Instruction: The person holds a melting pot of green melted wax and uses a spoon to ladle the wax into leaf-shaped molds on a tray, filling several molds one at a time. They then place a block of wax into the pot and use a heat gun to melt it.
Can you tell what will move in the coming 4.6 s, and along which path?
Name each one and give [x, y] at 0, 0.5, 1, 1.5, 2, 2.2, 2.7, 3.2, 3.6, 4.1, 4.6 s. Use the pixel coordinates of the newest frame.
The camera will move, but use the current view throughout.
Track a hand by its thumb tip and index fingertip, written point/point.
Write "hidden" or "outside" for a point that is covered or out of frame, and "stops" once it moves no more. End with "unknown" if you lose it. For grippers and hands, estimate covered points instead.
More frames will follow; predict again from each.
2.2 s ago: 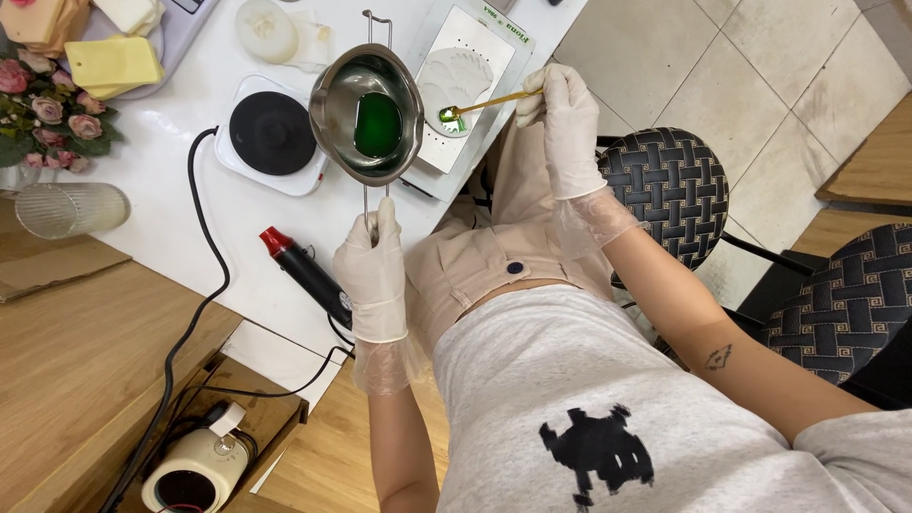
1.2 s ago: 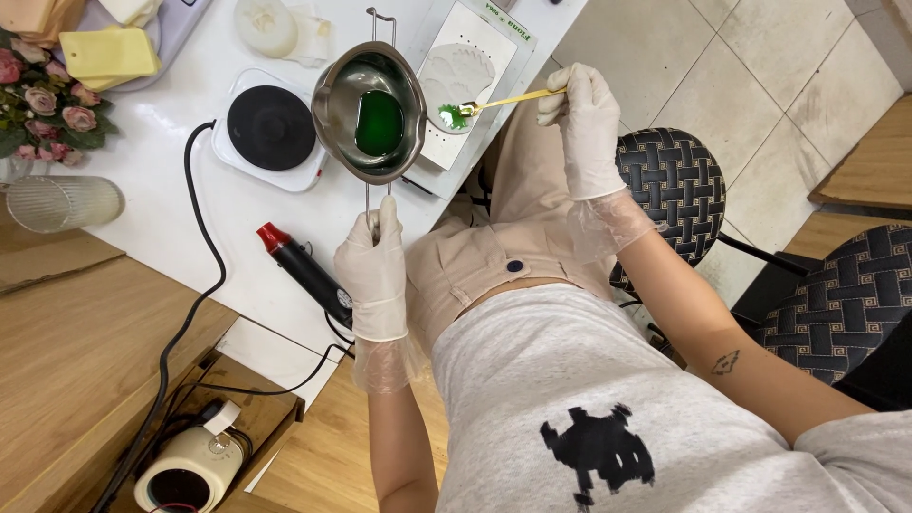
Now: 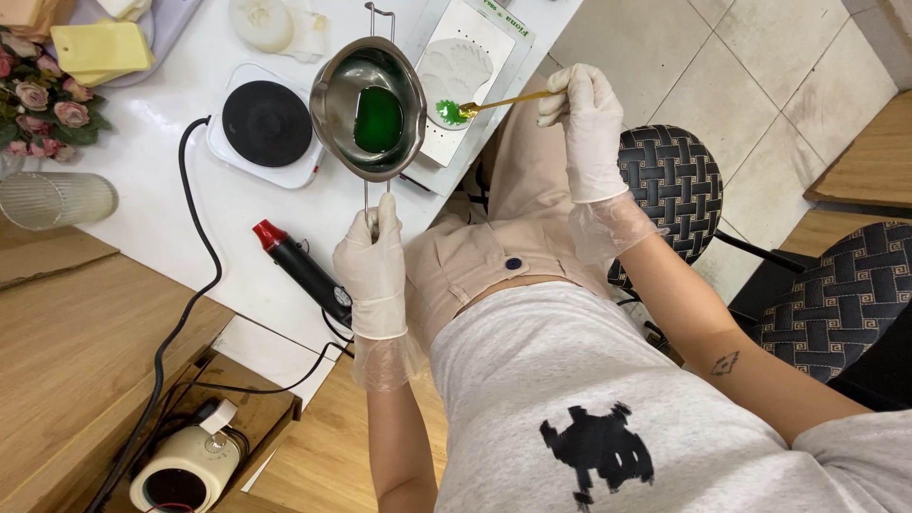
steel melting pot: [368, 110] [371, 95] [380, 86] [389, 86] [383, 86] [374, 87] [349, 95] [348, 97] [350, 97] [355, 95] [371, 91]
long gold spoon: [516, 100] [492, 73] [462, 69] [456, 81] [455, 81] [463, 81] [490, 93] [489, 91] [485, 96] [484, 82] [439, 80]
left hand: [390, 200]/[396, 225] [392, 191]/[401, 213] [398, 184]/[405, 210] [403, 184]/[403, 212] [400, 182]/[402, 212] [392, 183]/[396, 215] [373, 188]/[380, 212] [374, 190]/[382, 215] [374, 190]/[382, 214] [376, 190]/[385, 217] [389, 186]/[396, 214]
right hand: [579, 69]/[557, 85] [565, 35]/[540, 53] [525, 32]/[500, 50] [508, 47]/[487, 66] [511, 45]/[490, 65] [526, 42]/[505, 62] [554, 58]/[533, 74] [549, 62]/[529, 76] [532, 82]/[518, 92] [552, 49]/[531, 65] [499, 45]/[478, 63]

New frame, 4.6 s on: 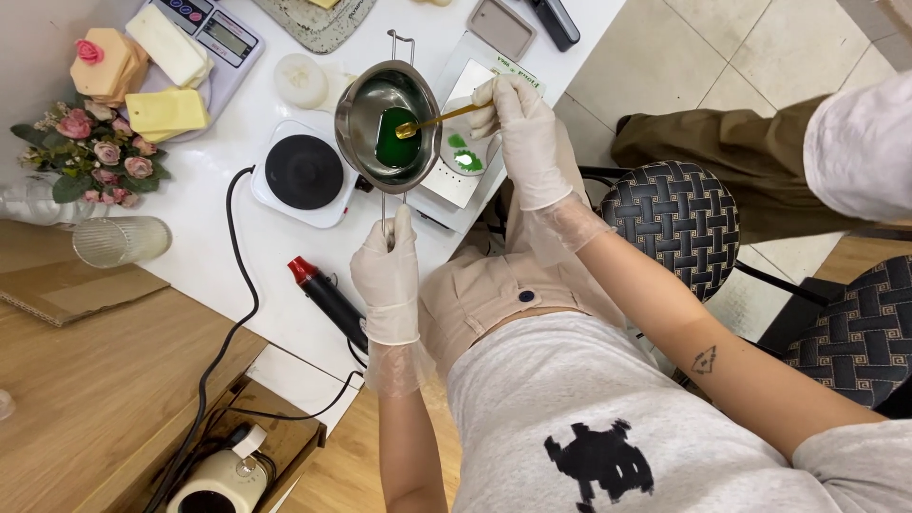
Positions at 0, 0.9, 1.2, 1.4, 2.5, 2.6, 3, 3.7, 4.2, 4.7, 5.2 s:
long gold spoon: [447, 115] [459, 120] [488, 115] [496, 116] [490, 115] [490, 115] [488, 115] [492, 115] [469, 111] [462, 123] [484, 118]
right hand: [501, 82]/[483, 98] [513, 82]/[496, 100] [545, 77]/[523, 98] [555, 81]/[533, 100] [538, 87]/[522, 99] [537, 88]/[522, 100] [534, 89]/[519, 102] [543, 87]/[526, 97] [529, 74]/[509, 92] [506, 91]/[490, 108] [545, 82]/[527, 97]

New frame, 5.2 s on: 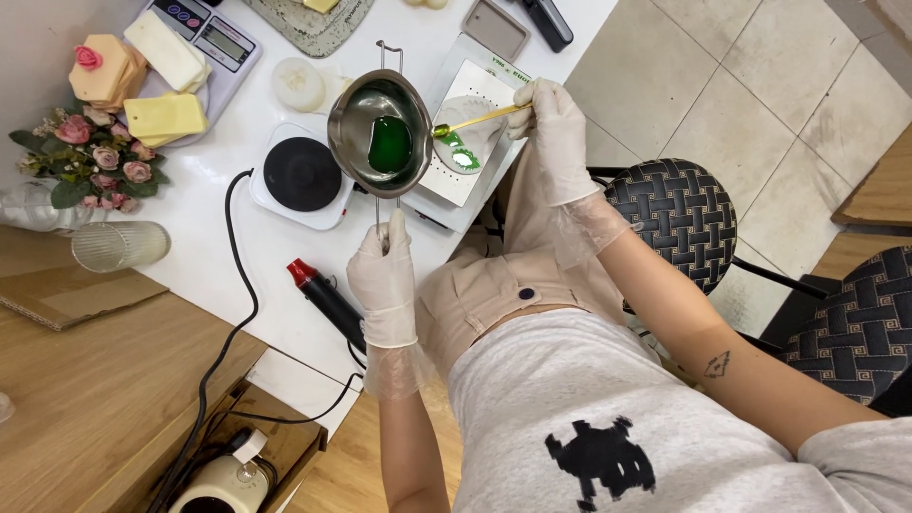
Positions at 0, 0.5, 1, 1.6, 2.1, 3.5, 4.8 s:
long gold spoon: [480, 120] [489, 118] [487, 114] [492, 115] [498, 104] [498, 119] [510, 119]
right hand: [539, 83]/[522, 99] [544, 87]/[527, 100] [541, 84]/[525, 96] [547, 82]/[529, 97] [563, 66]/[543, 83] [562, 81]/[542, 100] [565, 93]/[548, 105]

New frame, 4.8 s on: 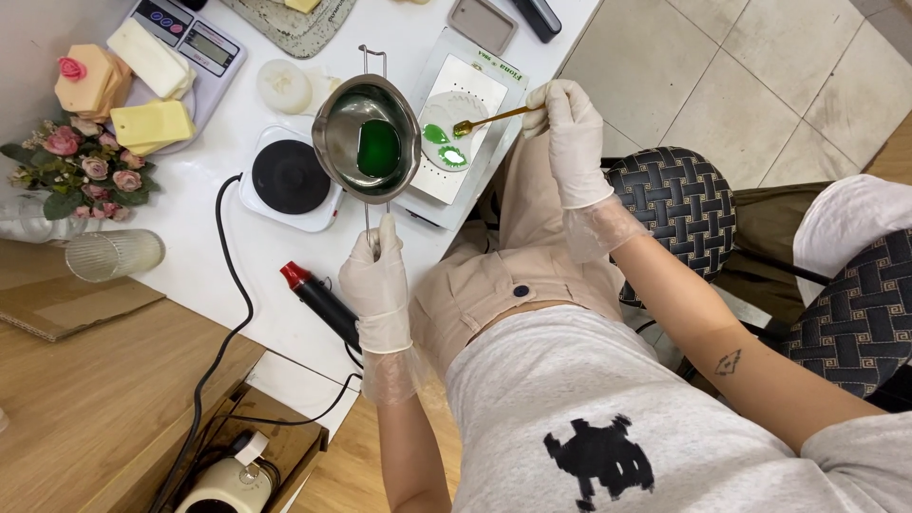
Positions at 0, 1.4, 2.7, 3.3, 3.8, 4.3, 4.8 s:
steel melting pot: [366, 140] [412, 128] [368, 138] stops
long gold spoon: [499, 117] [462, 123] [502, 117] [503, 117] [510, 117] [505, 109] [497, 115]
left hand: [389, 221]/[397, 242] [425, 213]/[422, 241] [390, 218]/[398, 242] stops
right hand: [553, 88]/[537, 101] [505, 86]/[490, 103] [558, 83]/[541, 96] [561, 81]/[543, 96] [562, 88]/[546, 101] [566, 75]/[547, 90] [543, 90]/[530, 102]

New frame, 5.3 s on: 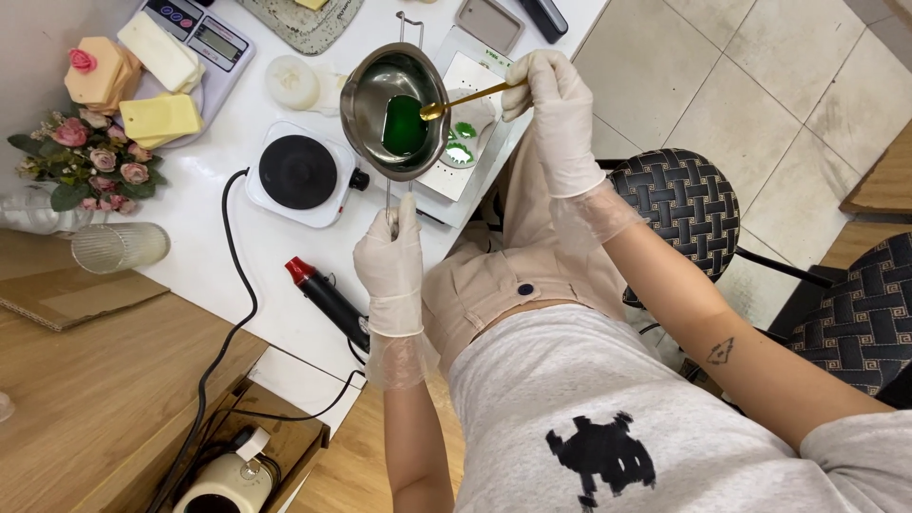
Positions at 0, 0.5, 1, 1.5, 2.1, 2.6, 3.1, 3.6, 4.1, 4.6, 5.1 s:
steel melting pot: [395, 113] [429, 96] [418, 93] [396, 94] [399, 94] [416, 96] [427, 97] [406, 98] [388, 100] [388, 101] [405, 101]
long gold spoon: [473, 97] [486, 97] [497, 95] [520, 92] [515, 109] [479, 97] [482, 102] [501, 99] [518, 105] [516, 110] [491, 98]
left hand: [410, 199]/[415, 228] [436, 189]/[434, 213] [427, 183]/[425, 210] [410, 180]/[412, 204] [411, 182]/[411, 203] [424, 184]/[421, 207] [432, 185]/[425, 206] [417, 184]/[417, 211] [404, 186]/[406, 209] [404, 186]/[408, 208] [417, 187]/[416, 209]
right hand: [537, 59]/[518, 76] [537, 64]/[518, 81] [565, 55]/[541, 75] [579, 64]/[560, 77] [554, 102]/[545, 113] [540, 71]/[519, 84] [535, 68]/[513, 86] [564, 68]/[542, 84] [575, 83]/[559, 92] [559, 99]/[548, 108] [558, 70]/[537, 84]

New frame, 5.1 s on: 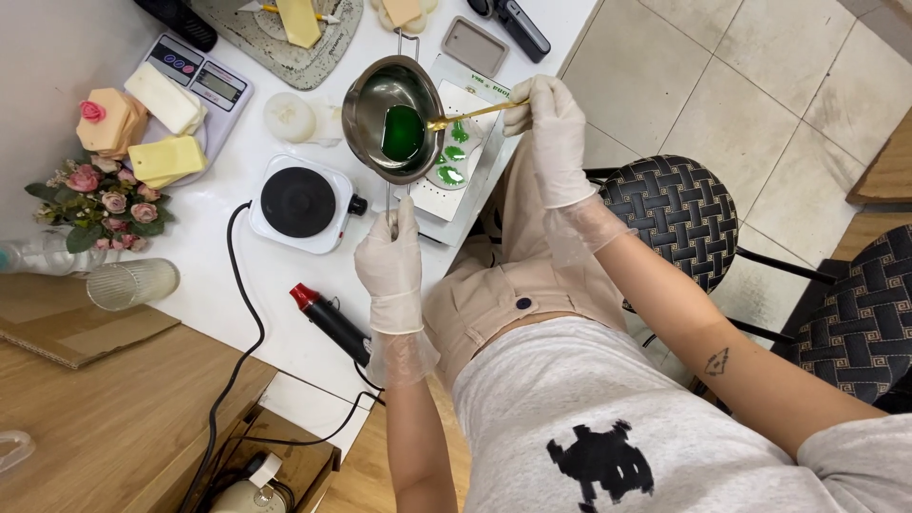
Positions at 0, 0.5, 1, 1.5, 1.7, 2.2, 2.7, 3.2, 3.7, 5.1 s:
steel melting pot: [393, 121] [409, 116] [389, 120] [381, 123] [380, 124] [379, 122] [390, 122] [416, 112] [427, 111] [400, 122]
long gold spoon: [476, 113] [468, 118] [486, 112] [495, 111] [493, 112] [503, 114] [507, 124] [475, 113] [480, 117] [514, 117]
left hand: [409, 202]/[411, 224] [422, 201]/[419, 222] [405, 200]/[406, 223] [398, 201]/[403, 224] [398, 201]/[402, 224] [397, 202]/[401, 225] [406, 200]/[407, 222] [426, 196]/[423, 215] [434, 195]/[429, 214] [414, 200]/[415, 226]
right hand: [539, 81]/[519, 96] [513, 87]/[495, 104] [546, 81]/[526, 96] [549, 85]/[534, 95] [545, 86]/[529, 97] [552, 90]/[536, 101] [539, 117]/[534, 125] [531, 88]/[514, 99] [533, 82]/[514, 98] [566, 92]/[550, 103]

